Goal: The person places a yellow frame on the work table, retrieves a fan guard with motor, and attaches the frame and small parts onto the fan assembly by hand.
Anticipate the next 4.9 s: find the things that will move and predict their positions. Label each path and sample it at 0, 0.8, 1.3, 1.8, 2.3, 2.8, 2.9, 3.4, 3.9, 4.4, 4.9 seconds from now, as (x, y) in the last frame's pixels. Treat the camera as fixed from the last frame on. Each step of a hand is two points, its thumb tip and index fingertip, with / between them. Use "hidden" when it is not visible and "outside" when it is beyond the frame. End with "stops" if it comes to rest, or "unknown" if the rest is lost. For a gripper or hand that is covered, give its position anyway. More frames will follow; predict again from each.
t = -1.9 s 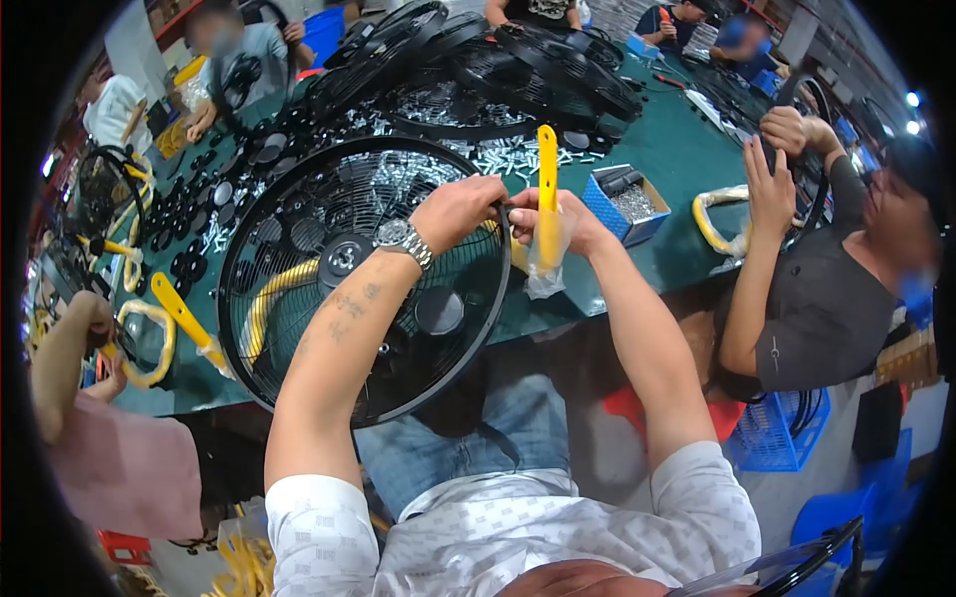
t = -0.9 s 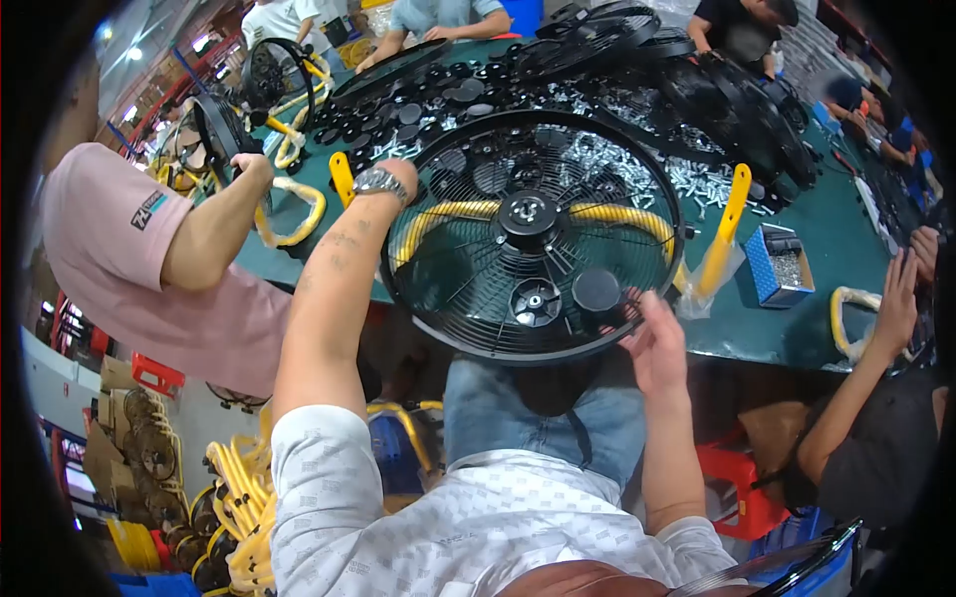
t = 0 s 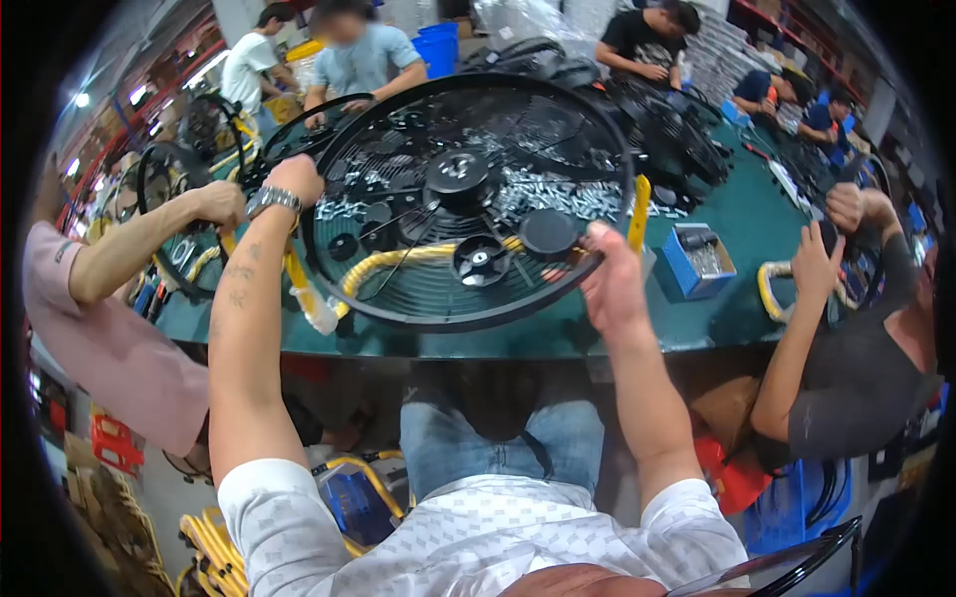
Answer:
black round fan guard with motor: (463, 194) (433, 227) (449, 224) (492, 212) (466, 217) (473, 227) (469, 226) (472, 222) (483, 230) (484, 234) (451, 248)
yellow tubular stand frame: (456, 248) (422, 276) (448, 254) (509, 237) (503, 235) (503, 238) (499, 236) (495, 236) (499, 250) (494, 251) (451, 249)
left hand: (314, 177)/(306, 174) (291, 212)/(281, 211) (286, 213)/(275, 206) (626, 163)/(661, 139) (621, 166)/(646, 159) (619, 194)/(638, 180) (617, 190)/(633, 178) (617, 187)/(627, 173) (619, 186)/(640, 175) (328, 156)/(339, 138) (292, 211)/(270, 219)
right hand: (598, 230)/(582, 229) (650, 249)/(606, 238) (620, 251)/(593, 240) (610, 263)/(594, 253) (627, 211)/(634, 194) (628, 210)/(630, 203) (628, 210)/(630, 204) (629, 206)/(628, 202) (622, 224)/(623, 218) (619, 254)/(625, 247) (623, 252)/(620, 245)

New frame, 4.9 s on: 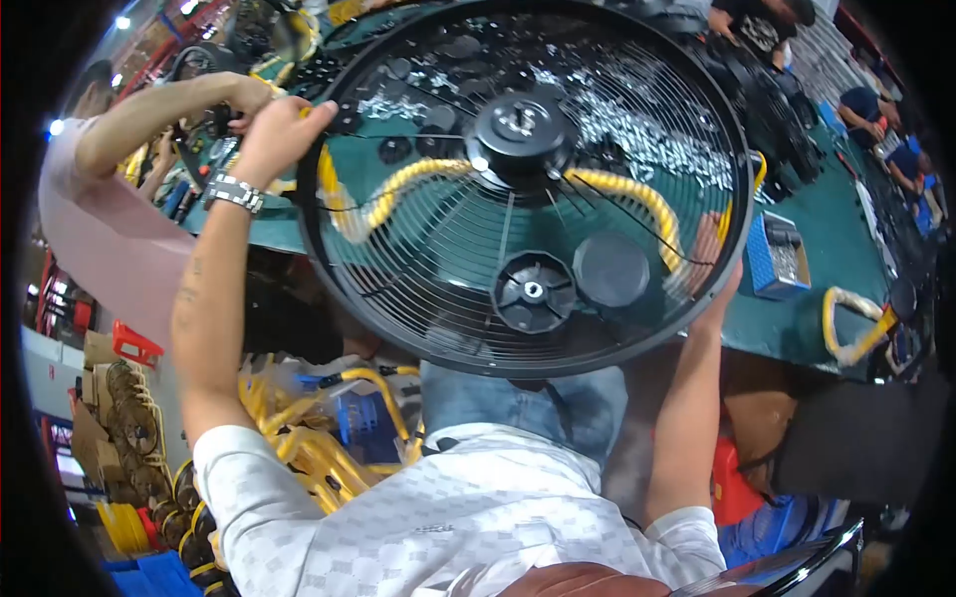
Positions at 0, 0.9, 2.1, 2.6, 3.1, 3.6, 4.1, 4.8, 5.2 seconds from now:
black round fan guard with motor: (523, 172) (568, 153) (573, 146) (558, 143) (563, 146) (559, 143) (540, 139) (526, 148) (526, 148)
yellow tubular stand frame: (520, 172) (543, 165) stops
black round knob: (611, 269) (589, 264) (780, 175) (779, 173) (774, 176) (782, 172) (772, 166) hidden hidden
black round knob: (533, 291) (533, 291) hidden hidden hidden hidden hidden (748, 40) outside
left hand: (331, 105)/(306, 113) (522, 208)/(518, 149) (770, 202)/(734, 170) (763, 197)/(737, 171) (770, 208)/(740, 175) (770, 202)/(744, 172) (764, 205)/(737, 174) outside/(732, 12) outside
right hand: (716, 228)/(713, 217) (609, 307)/(604, 247) (797, 209)/(797, 152) (805, 148)/(776, 148) (789, 159)/(764, 171) (802, 166)/(771, 169) (807, 154)/(769, 198) (738, 107)/(811, 28) outside

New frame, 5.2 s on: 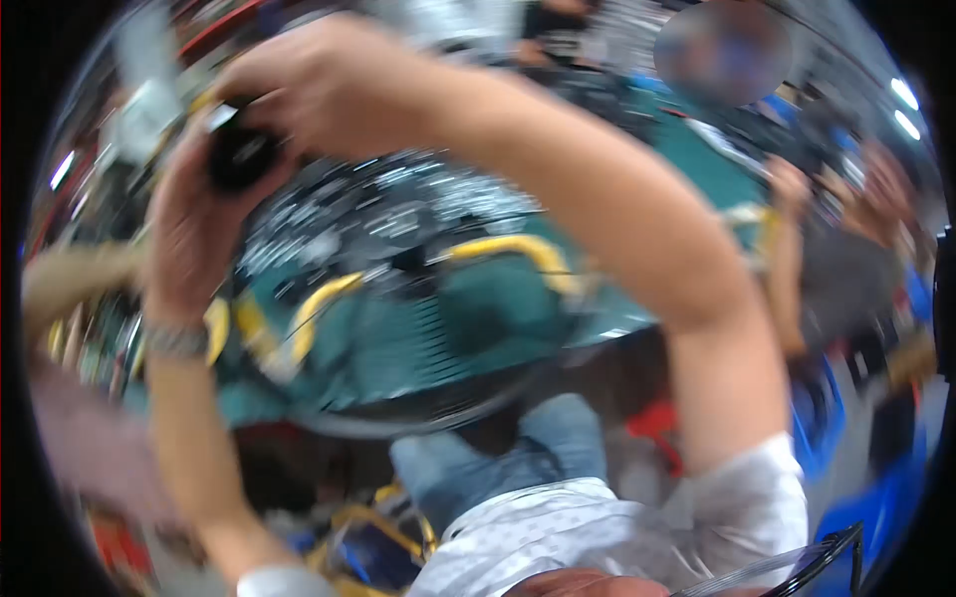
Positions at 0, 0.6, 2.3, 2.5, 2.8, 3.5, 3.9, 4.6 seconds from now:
black round knob: (242, 149) (193, 289) hidden (205, 278) (207, 278) (198, 265) (199, 282) (193, 273)
left hand: (188, 138)/(237, 100) (174, 277)/(191, 261) (187, 256)/(195, 238) (186, 261)/(201, 239) (182, 253)/(196, 235) (192, 269)/(192, 248) (184, 276)/(190, 266) (175, 256)/(188, 259)
right hand: (254, 123)/(228, 105) (237, 264)/(228, 252) (230, 274)/(220, 259) (229, 272)/(228, 251) (226, 273)/(223, 255) (232, 265)/(225, 254) (229, 268)/(224, 253) (226, 272)/(219, 255)

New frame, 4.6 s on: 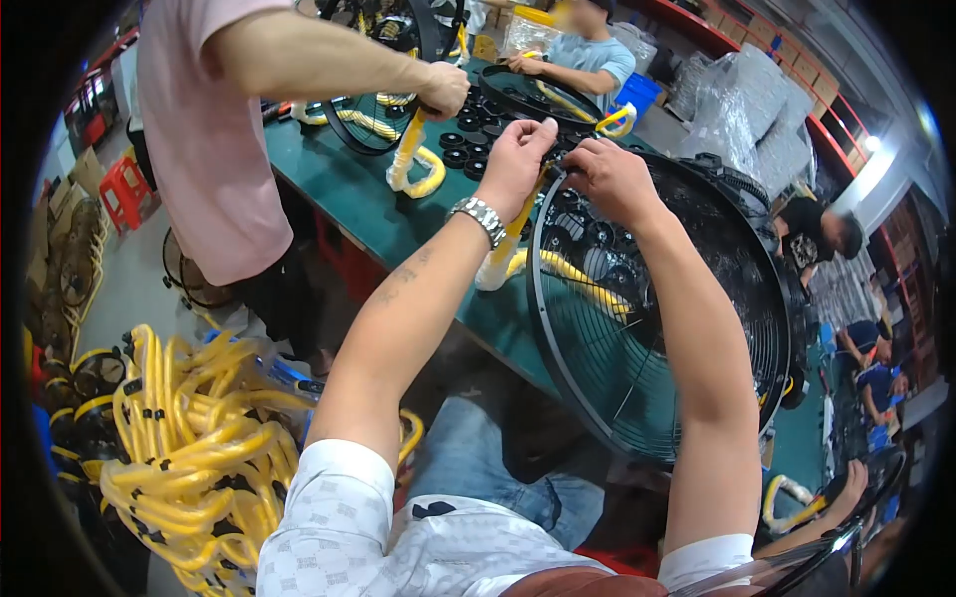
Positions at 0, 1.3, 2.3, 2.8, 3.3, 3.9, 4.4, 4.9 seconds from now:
left hand: (550, 123)/(550, 135) (523, 175)/(525, 162) (536, 244)/(546, 216) (518, 117)/(542, 132) (535, 135)/(539, 144) (530, 145)/(551, 135) (553, 139)/(569, 140) (554, 134)/(561, 136)

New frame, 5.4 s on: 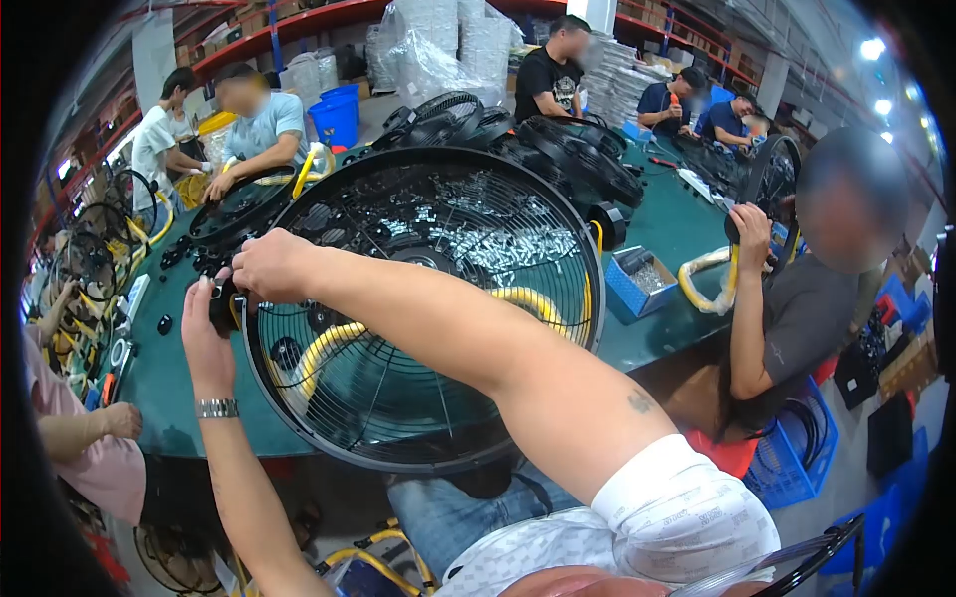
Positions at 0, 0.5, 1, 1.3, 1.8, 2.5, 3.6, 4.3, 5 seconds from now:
black round fan guard with motor: (421, 303) (421, 300) (415, 308) (402, 312) (403, 313) (407, 310) (425, 305) (436, 295) (435, 306)
left hand: (203, 285)/(212, 270) (197, 289)/(213, 270) (212, 294)/(221, 267) (213, 280)/(224, 270) (206, 286)/(214, 270) (217, 328)/(229, 316) (240, 244)/(227, 270) (210, 292)/(219, 271) (219, 265)/(232, 279)
right hand: (254, 303)/(252, 288) (255, 303)/(253, 288) (257, 302)/(248, 285) (253, 304)/(248, 288) (252, 306)/(246, 287) (254, 304)/(248, 285) (297, 303)/(290, 274) (571, 190)/(567, 218) (589, 209)/(586, 226)

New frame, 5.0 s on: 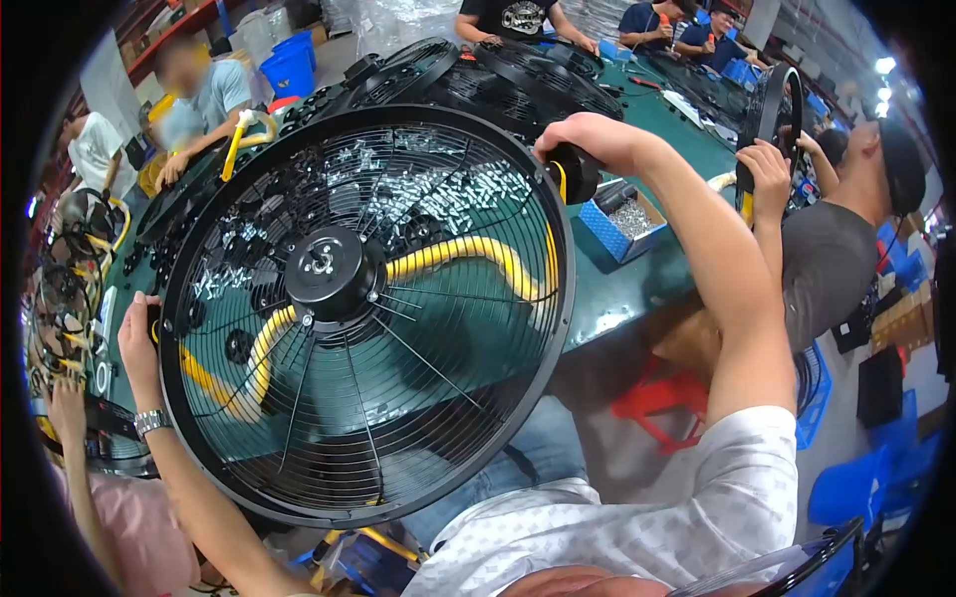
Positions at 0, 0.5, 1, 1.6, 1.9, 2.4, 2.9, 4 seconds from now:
black round fan guard with motor: (351, 296) (349, 287) (349, 294) (347, 300) (351, 296) (354, 304) (327, 311) (312, 323)
left hand: (135, 296)/(154, 302) (140, 311)/(147, 300) (143, 292)/(153, 304) (131, 281)/(144, 287) (154, 322)/(139, 295) (146, 315)/(147, 299) (149, 289)/(161, 305) (112, 289)/(131, 301)
right hand: (546, 143)/(543, 166) (545, 157)/(536, 151) (553, 172)/(548, 154) (556, 160)/(549, 144) (521, 147)/(531, 163) (536, 151)/(542, 159) (538, 143)/(533, 148) (552, 146)/(540, 130)

